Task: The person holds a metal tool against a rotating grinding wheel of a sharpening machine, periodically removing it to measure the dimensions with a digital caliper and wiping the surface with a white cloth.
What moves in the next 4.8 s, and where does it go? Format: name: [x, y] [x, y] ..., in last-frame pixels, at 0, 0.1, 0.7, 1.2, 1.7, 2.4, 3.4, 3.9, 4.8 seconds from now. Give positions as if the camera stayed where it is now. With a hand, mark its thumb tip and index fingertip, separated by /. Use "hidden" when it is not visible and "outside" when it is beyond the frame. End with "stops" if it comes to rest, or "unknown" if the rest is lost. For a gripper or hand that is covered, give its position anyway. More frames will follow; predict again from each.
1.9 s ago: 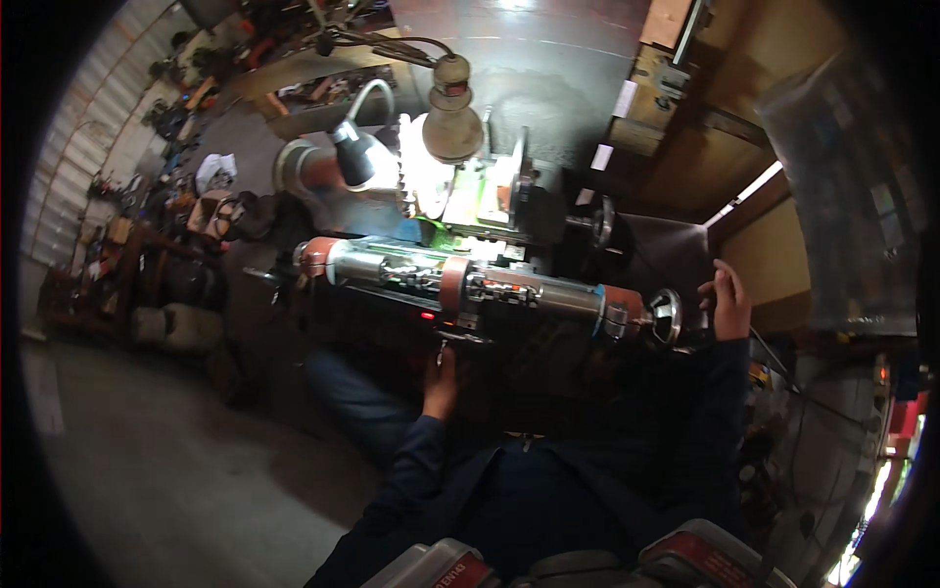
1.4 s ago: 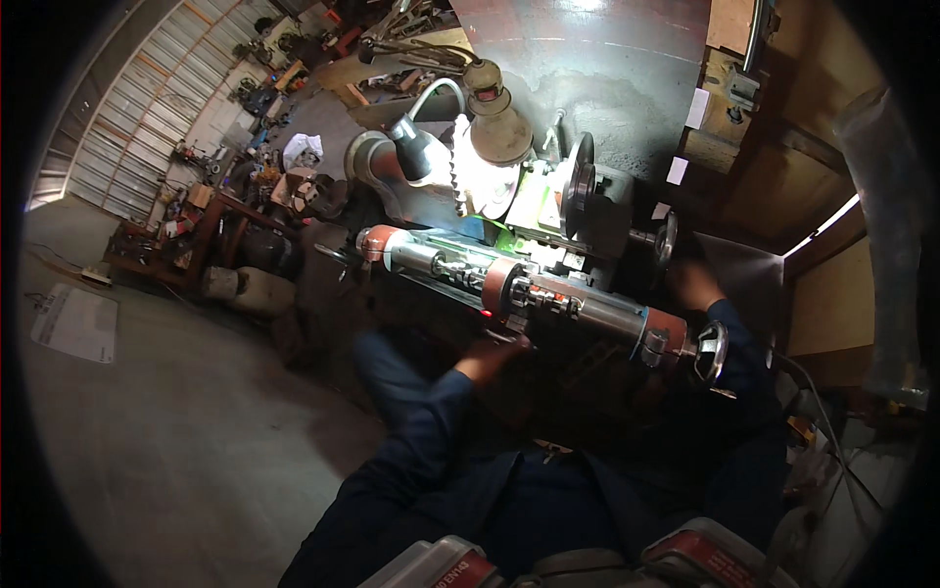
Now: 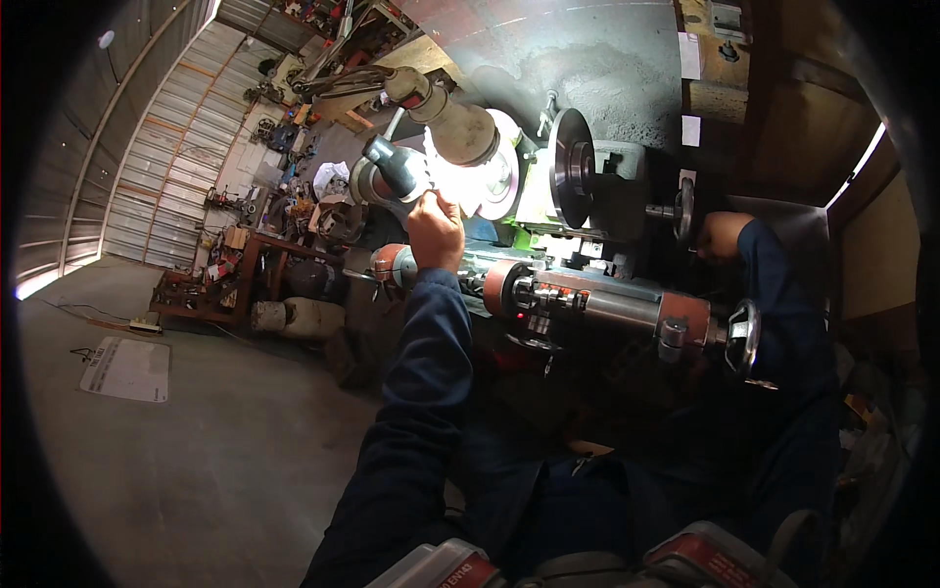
left hand: [445, 190]/[442, 202] [442, 188]/[440, 197] [449, 190]/[441, 199] [516, 354]/[508, 343] [523, 340]/[518, 322] [562, 364]/[564, 359] [567, 360]/[568, 348] [533, 350]/[534, 342] [512, 342]/[491, 326]
right hand: [705, 254]/[703, 256] [706, 253]/[702, 256] [703, 252]/[702, 251] [704, 247]/[711, 256] [717, 196]/[718, 200] [705, 210]/[707, 217] [699, 220]/[700, 224] [698, 229]/[699, 235] [702, 212]/[703, 217]

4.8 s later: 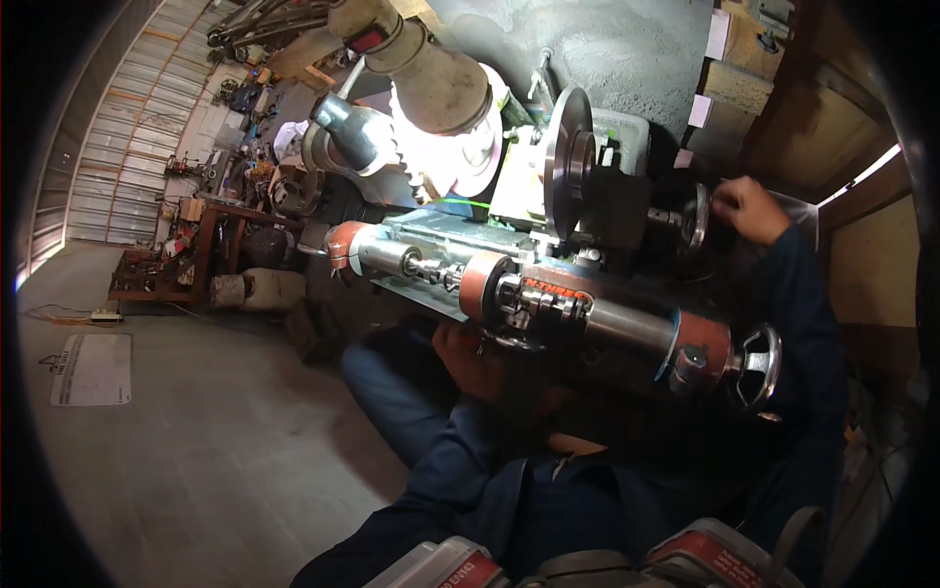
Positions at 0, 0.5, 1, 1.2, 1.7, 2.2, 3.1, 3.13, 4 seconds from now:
dark metal feed handwheel: [696, 218] [702, 224] [705, 226] [708, 226] [709, 226] [707, 228] [711, 231] [710, 231] [696, 224]
left hand: [492, 333]/[469, 313] [513, 324]/[539, 317] [580, 381]/[564, 342] [533, 340]/[510, 313] [525, 355]/[542, 313] [566, 352]/[536, 298] [534, 350]/[552, 311] [535, 351]/[553, 312] [531, 348]/[552, 304]
right hand: [717, 207]/[716, 212] [723, 235]/[729, 242] [709, 274]/[702, 270] [715, 225]/[713, 218] [736, 224]/[731, 220] [703, 250]/[694, 237] [725, 215]/[723, 209] [724, 219]/[721, 212] [729, 272]/[727, 267]

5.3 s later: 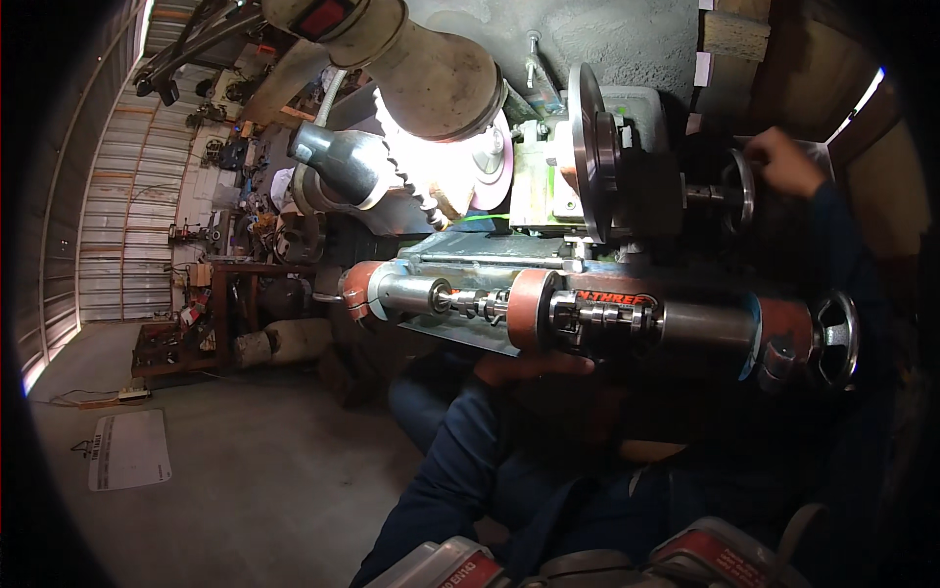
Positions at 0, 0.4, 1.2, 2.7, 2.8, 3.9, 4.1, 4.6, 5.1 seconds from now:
dark metal feed handwheel: [739, 191] [738, 192] [735, 189] [743, 193] [739, 191] [753, 181] stops
left hand: [592, 366]/[596, 322] [592, 364]/[596, 321] [563, 369]/[571, 295] [573, 377]/[600, 306] [572, 375]/[595, 307] [569, 372]/[584, 331] [569, 373]/[582, 338] [573, 371]/[584, 330] [577, 373]/[586, 330]
right hand: [760, 170]/[753, 166] [749, 177]/[747, 178] [757, 176]/[757, 166] [772, 209]/[756, 202] [768, 199]/[754, 190] [768, 150]/[762, 143] stops

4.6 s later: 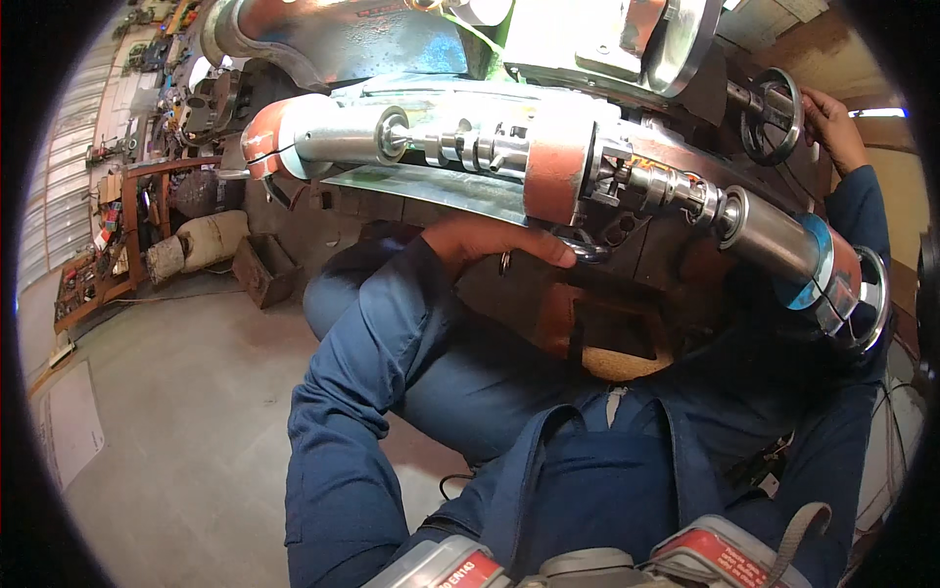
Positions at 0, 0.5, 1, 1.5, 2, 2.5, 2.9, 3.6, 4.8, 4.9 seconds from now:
right hand: [796, 93]/[786, 89] [798, 95]/[789, 90] [799, 93]/[790, 94] [766, 155]/[764, 154] [779, 87]/[770, 90] [796, 114]/[799, 132] [790, 148]/[790, 161] [760, 154]/[747, 137] [799, 119]/[803, 135] [799, 130]/[803, 145]

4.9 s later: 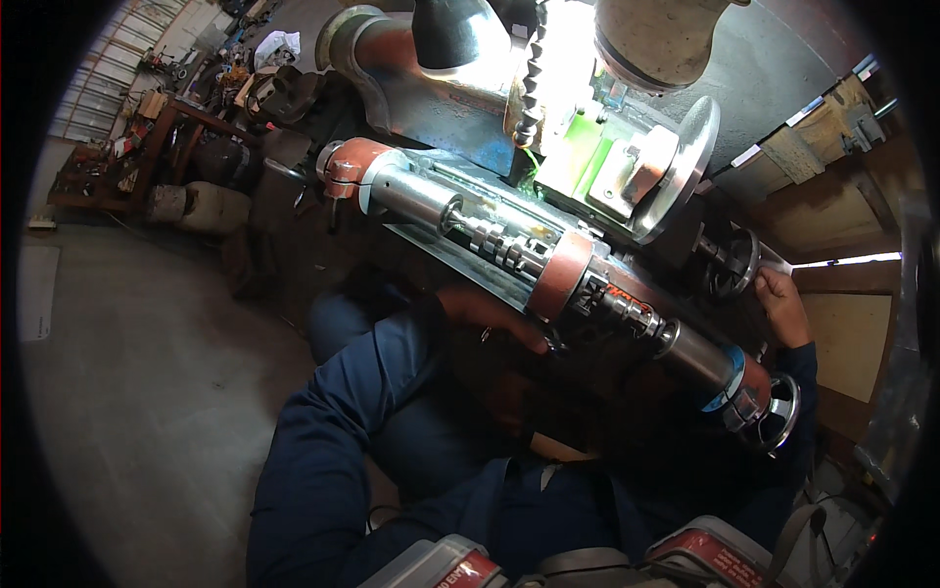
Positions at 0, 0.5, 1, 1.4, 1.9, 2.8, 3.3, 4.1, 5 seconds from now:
right hand: [756, 278]/[756, 291] [734, 306]/[735, 307] [713, 304]/[710, 292] [721, 281]/[719, 267] [748, 249]/[741, 240] [750, 285]/[752, 288] [728, 310]/[729, 303] [737, 270]/[735, 251] [738, 294]/[736, 292]

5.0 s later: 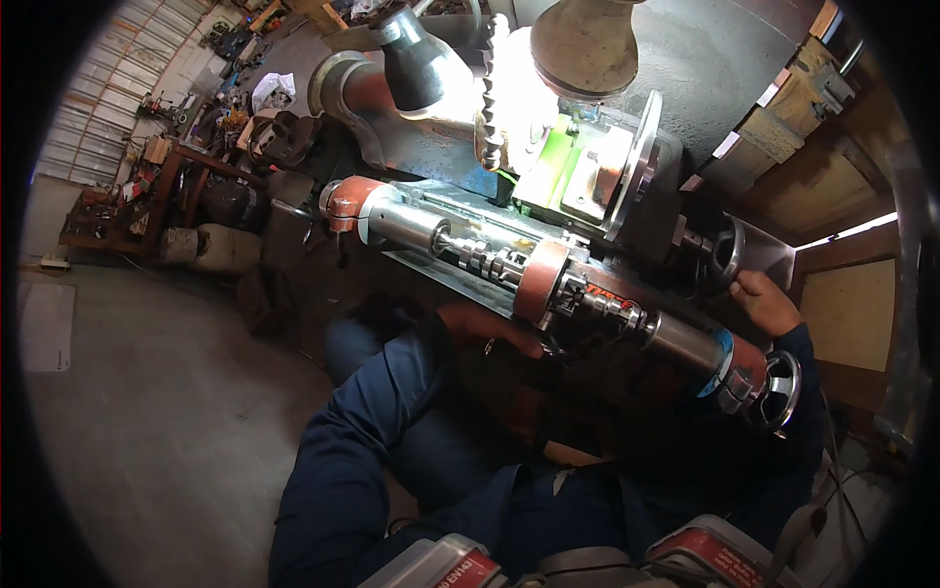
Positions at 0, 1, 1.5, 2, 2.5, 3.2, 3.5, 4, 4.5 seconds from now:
dark metal feed handwheel: [721, 254] [730, 253] [723, 251] [753, 260] [725, 242] stops
small chrome crank handwheel: [540, 347] [533, 339] [528, 343] [552, 333] [520, 342] [541, 351] stops
white cloth: hidden hidden hidden hidden hidden [765, 505] [752, 494] [800, 518] [757, 491]
left hand: [535, 356]/[560, 323] [528, 346]/[526, 323] [522, 366]/[525, 369] [552, 370]/[558, 373] [534, 356]/[537, 360] [463, 342]/[467, 338] [557, 338]/[573, 296] [553, 270]/[566, 233] unknown
right hand: [734, 282]/[733, 281] [745, 243]/[741, 232] [731, 282]/[726, 285] [745, 255]/[743, 254] [786, 259]/[789, 242] [746, 496]/[760, 495] [751, 512]/[760, 516] [820, 521]/[820, 508] [772, 477]/[780, 463]

